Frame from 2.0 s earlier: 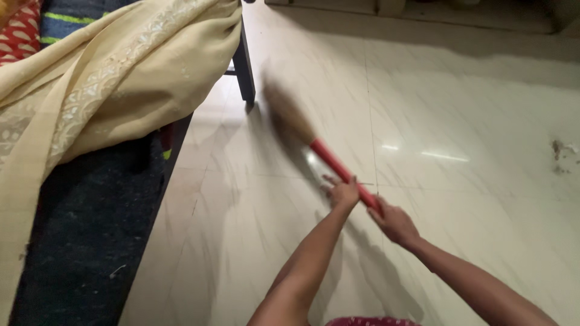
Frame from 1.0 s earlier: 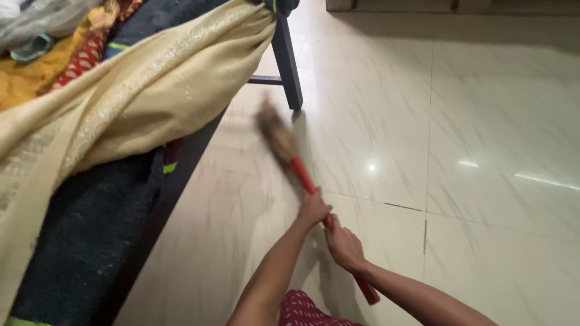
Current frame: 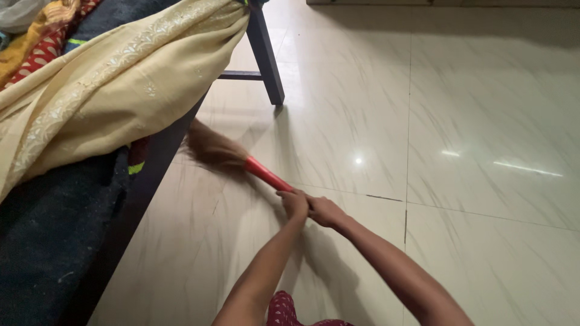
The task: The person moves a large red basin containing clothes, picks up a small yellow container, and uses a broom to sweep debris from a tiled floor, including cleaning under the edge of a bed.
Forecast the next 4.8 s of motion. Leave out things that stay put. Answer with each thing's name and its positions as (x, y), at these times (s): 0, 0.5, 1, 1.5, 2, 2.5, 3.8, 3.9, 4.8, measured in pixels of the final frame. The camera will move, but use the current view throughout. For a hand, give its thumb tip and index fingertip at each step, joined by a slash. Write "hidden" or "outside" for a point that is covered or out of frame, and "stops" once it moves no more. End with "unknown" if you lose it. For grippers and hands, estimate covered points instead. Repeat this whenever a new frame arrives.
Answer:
grass broom with red handle: (257, 169) (399, 164) (375, 183) (445, 135) (433, 161) (507, 115) (362, 87) (338, 93) (326, 76)
left hand: (294, 189)/(276, 193) (425, 200)/(411, 195) (420, 217)/(395, 209) (447, 205)/(442, 199) (494, 204)/(473, 200) (520, 175)/(506, 162) (394, 125)/(371, 116) (376, 129)/(352, 126) (343, 128)/(330, 123)
right hand: (303, 213)/(298, 193) (427, 231)/(431, 205) (433, 238)/(428, 217) (451, 208)/(449, 217) (483, 222)/(478, 217) (520, 181)/(524, 169) (398, 127)/(408, 114) (380, 128)/(385, 118) (350, 119)/(351, 105)

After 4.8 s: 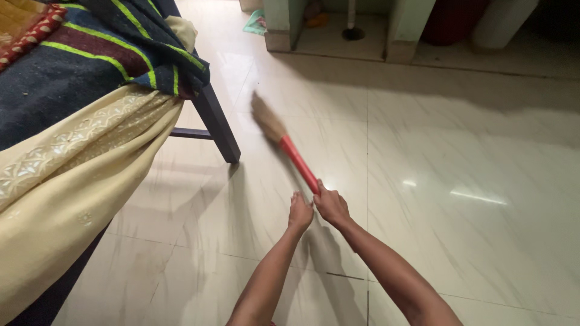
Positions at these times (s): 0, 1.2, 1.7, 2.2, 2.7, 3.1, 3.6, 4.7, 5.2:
grass broom with red handle: (289, 149) (279, 235) (271, 241) (293, 217) (326, 225) (305, 240) (180, 253) (198, 218) (319, 212)
left hand: (311, 198)/(298, 189) (297, 281)/(294, 270) (268, 289)/(267, 257) (324, 273)/(321, 226) (329, 294)/(357, 261) (306, 277)/(342, 267) (253, 264)/(244, 256) (254, 234)/(226, 232) (393, 250)/(357, 223)
right hand: (316, 198)/(318, 179) (327, 322)/(332, 297) outside/(315, 301) (366, 282)/(363, 258) (414, 288)/(409, 263) (400, 302)/(392, 276) (275, 261)/(254, 245) (275, 275)/(268, 245) (437, 268)/(421, 242)

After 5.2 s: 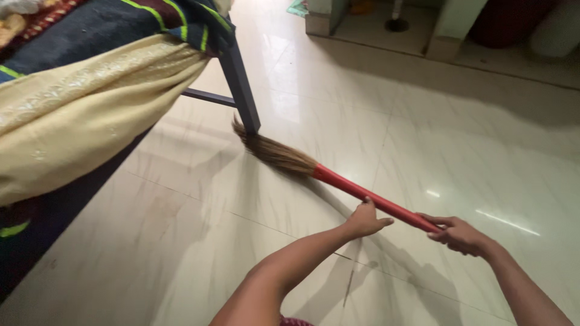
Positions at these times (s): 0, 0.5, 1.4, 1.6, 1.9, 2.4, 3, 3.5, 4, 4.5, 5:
grass broom with red handle: (327, 177) (359, 125) (360, 118) (314, 98) (282, 113) (337, 84) (272, 85) (391, 108) (353, 133) (388, 134) (502, 137)
left hand: (390, 219)/(362, 193) (426, 181)/(390, 158) (389, 198)/(387, 165) (363, 175)/(355, 170) (329, 155)/(311, 137) (334, 146)/(337, 127) (302, 125)/(292, 119) (408, 161)/(397, 146) (388, 179)/(377, 175) (403, 185)/(384, 171) (480, 190)/(467, 186)
right hand: (428, 238)/(418, 215) (413, 198)/(416, 193) (378, 208)/(382, 217) (353, 178)/(357, 179) (322, 164)/(324, 171) (330, 161)/(334, 160) (301, 132)/(301, 126) (398, 168)/(404, 162) (403, 195)/(410, 186) (403, 197)/(401, 191) (488, 190)/(483, 191)

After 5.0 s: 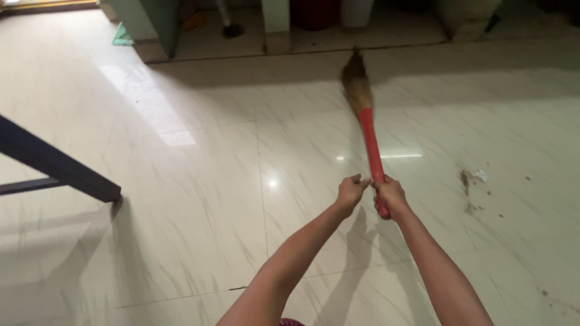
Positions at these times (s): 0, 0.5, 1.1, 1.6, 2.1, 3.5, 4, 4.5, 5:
grass broom with red handle: (367, 125) (306, 153) (439, 133) (316, 177) (416, 183) (407, 154) (375, 189) (444, 202) (404, 184)
left hand: (369, 179)/(359, 175) (341, 169)/(326, 177) (407, 209)/(389, 196) (355, 188)/(332, 181) (444, 235)/(426, 205) (431, 197)/(425, 180) (413, 226)/(406, 218) (427, 219)/(417, 200) (424, 204)/(412, 180)
right hand: (374, 180)/(371, 180) (346, 213)/(345, 199) (425, 192)/(428, 189) (389, 238)/(384, 227) (478, 272)/(477, 266) (455, 257)/(464, 253) (411, 234)/(408, 234) (464, 252)/(474, 252) (433, 239)/(442, 238)

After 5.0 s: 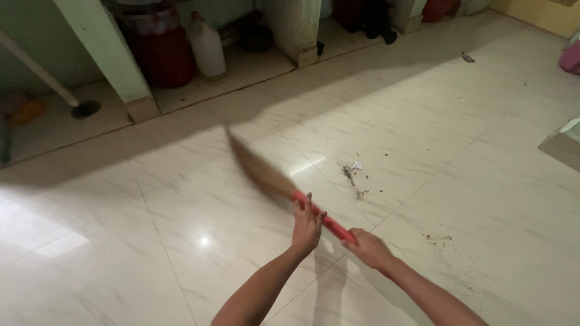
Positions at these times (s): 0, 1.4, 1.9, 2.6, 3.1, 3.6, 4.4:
grass broom with red handle: (304, 201) (367, 244) (381, 208) (430, 212) (395, 264) (459, 268) (445, 187)
pile of dirt and paper bits: (352, 175) (352, 175) (373, 157) (377, 154) stops
left hand: (323, 212)/(307, 195) (366, 269)/(349, 242) (363, 267)/(359, 233) (367, 286)/(371, 254) (375, 291)/(380, 256) (372, 304)/(380, 269) (400, 287)/(395, 257)
right hand: (342, 239)/(350, 234) (412, 282)/(423, 271) (415, 248)/(426, 251) (459, 248)/(474, 250) (442, 315)/(452, 315) (510, 323)/outside (426, 226)/(411, 238)

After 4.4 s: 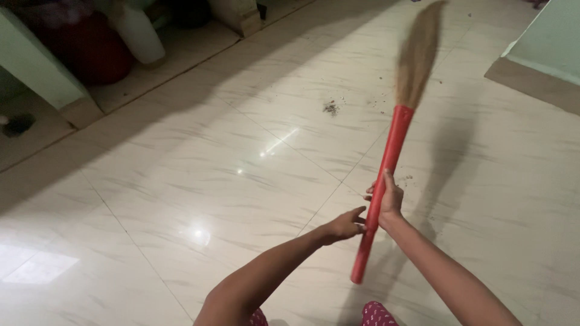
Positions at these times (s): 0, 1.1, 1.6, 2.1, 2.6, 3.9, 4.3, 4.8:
grass broom with red handle: (399, 129) (324, 170) (391, 188) (382, 175) (476, 170) (492, 156) (572, 175) (548, 173)
left hand: (371, 230)/(365, 206) (243, 203)/(250, 183) (296, 205)/(296, 192) (325, 214)/(319, 202) (383, 226)/(371, 216) (497, 242)/(471, 230) (500, 222)/(483, 207) (507, 219)/(501, 218)
right hand: (387, 170)/(376, 184) (286, 177)/(274, 187) (346, 189)/(332, 195) (356, 185)/(347, 193) (432, 185)/(421, 191) (483, 189)/(484, 176) (529, 188)/(544, 183) (518, 205)/(528, 200)

